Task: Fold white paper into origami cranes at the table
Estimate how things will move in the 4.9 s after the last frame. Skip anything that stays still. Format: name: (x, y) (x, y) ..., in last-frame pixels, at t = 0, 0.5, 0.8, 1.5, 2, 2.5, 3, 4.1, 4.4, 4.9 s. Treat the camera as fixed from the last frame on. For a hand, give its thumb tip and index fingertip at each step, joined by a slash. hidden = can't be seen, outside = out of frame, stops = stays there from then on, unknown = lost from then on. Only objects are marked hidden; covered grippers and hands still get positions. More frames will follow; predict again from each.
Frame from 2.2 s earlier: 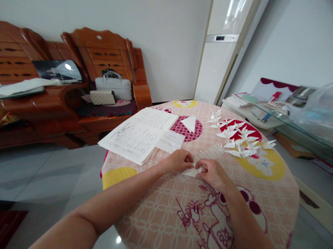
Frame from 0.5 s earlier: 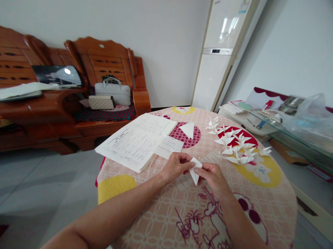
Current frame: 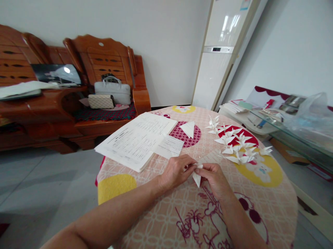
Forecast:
left hand: (195, 166)/(197, 167) (197, 173)/(206, 166) (198, 172)/(207, 163) (194, 157)/(191, 167) (196, 162)/(191, 167) (196, 166)/(191, 169) (198, 166)/(191, 169) (198, 169)/(192, 172) (199, 169)/(191, 171) (195, 163)/(192, 168)

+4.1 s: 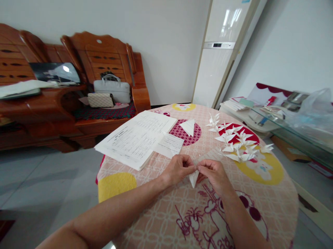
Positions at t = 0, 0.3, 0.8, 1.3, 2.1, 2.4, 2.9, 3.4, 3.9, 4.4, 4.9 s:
white origami paper piece: (194, 176) (194, 176) (196, 171) (195, 173) (199, 171) (195, 164) (193, 164) (193, 164) (194, 164) (195, 164) (193, 167)
left hand: (198, 167)/(191, 170) (199, 167)/(191, 169) (195, 162)/(192, 167) (194, 167)/(192, 167) (196, 165)/(196, 163) (194, 163)/(191, 160) (193, 157)/(191, 155) (194, 170)/(195, 158) (192, 170)/(196, 158) (191, 166)/(197, 155) (194, 165)/(197, 160)
right hand: (196, 167)/(197, 171) (198, 168)/(196, 169) (197, 166)/(198, 169) (195, 166)/(197, 170) (199, 165)/(201, 169) (198, 165)/(196, 163) (197, 168)/(194, 164) (198, 165)/(195, 166) (198, 164)/(195, 163) (201, 165)/(197, 168) (199, 168)/(195, 166)

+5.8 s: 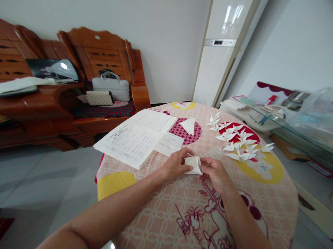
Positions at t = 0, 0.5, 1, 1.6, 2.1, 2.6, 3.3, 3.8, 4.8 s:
left hand: (191, 169)/(194, 156) (188, 168)/(194, 168) (187, 167)/(195, 166) (187, 165)/(195, 166) (187, 164)/(193, 167) (188, 167)/(191, 169) (199, 172)/(196, 166) (189, 162)/(187, 165) (188, 159)/(185, 163)
right hand: (197, 167)/(195, 163) (199, 169)/(197, 167) (202, 174)/(192, 165) (201, 172)/(195, 171) (201, 168)/(199, 169) (199, 166)/(199, 165) (202, 170)/(198, 173) (198, 172)/(192, 174) (190, 169)/(187, 169)

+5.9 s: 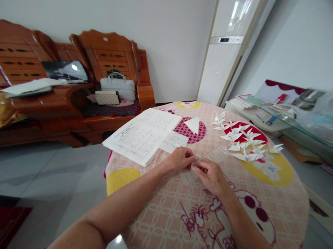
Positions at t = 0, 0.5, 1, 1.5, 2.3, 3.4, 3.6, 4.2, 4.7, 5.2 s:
white origami paper piece: (196, 162) (195, 163) (194, 163) (197, 164) (199, 161) (196, 166) (197, 166) (199, 167) (199, 168) (193, 164)
left hand: (198, 158)/(191, 164) (194, 158)/(191, 164) (192, 160)/(190, 165) (199, 159)/(193, 163) (194, 159)/(197, 156) (189, 158)/(198, 163) (189, 159)/(199, 164) (194, 169)/(197, 165) (194, 168)/(197, 164) (190, 160)/(194, 159)
right hand: (196, 167)/(195, 172) (197, 171)/(192, 173) (196, 170)/(194, 173) (197, 169)/(194, 173) (201, 165)/(199, 160) (206, 167)/(198, 164) (207, 168)/(199, 165) (209, 170)/(202, 170) (208, 168)/(201, 169) (198, 169)/(194, 169)

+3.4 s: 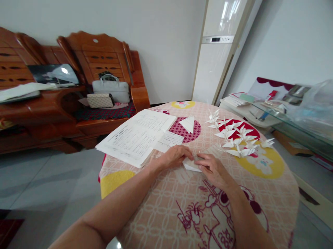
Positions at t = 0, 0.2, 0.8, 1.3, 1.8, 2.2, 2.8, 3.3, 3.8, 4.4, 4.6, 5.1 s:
left hand: (184, 157)/(194, 161) (185, 159)/(194, 162) (189, 167)/(193, 163) (189, 167)/(193, 163) (185, 159)/(189, 158) (187, 161)/(192, 157) (183, 165)/(192, 161) (186, 162)/(187, 162) (186, 162)/(187, 162) (185, 158)/(187, 158) (183, 157)/(188, 156) (181, 156)/(187, 155)
right hand: (201, 165)/(193, 162) (202, 166)/(194, 163) (205, 167)/(197, 168) (203, 166)/(196, 168) (193, 167)/(190, 168) (191, 167)/(189, 168) (190, 167)/(189, 171) (191, 167)/(192, 172) (189, 167)/(192, 172) (191, 168)/(192, 168) (193, 166)/(194, 161) (192, 166)/(190, 162)

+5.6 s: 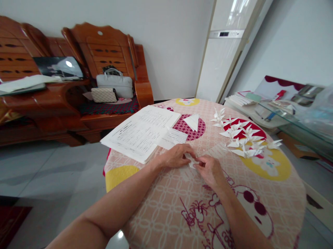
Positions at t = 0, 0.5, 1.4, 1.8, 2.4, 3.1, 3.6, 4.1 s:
left hand: (188, 161)/(197, 160) (189, 161)/(195, 160) (184, 155)/(188, 156) (180, 153)/(186, 155) (191, 163)/(187, 153) (188, 156)/(190, 155) (188, 160)/(193, 156) (183, 154)/(191, 156)
right hand: (195, 165)/(193, 161) (200, 165)/(196, 167) (197, 166)/(190, 168) stops

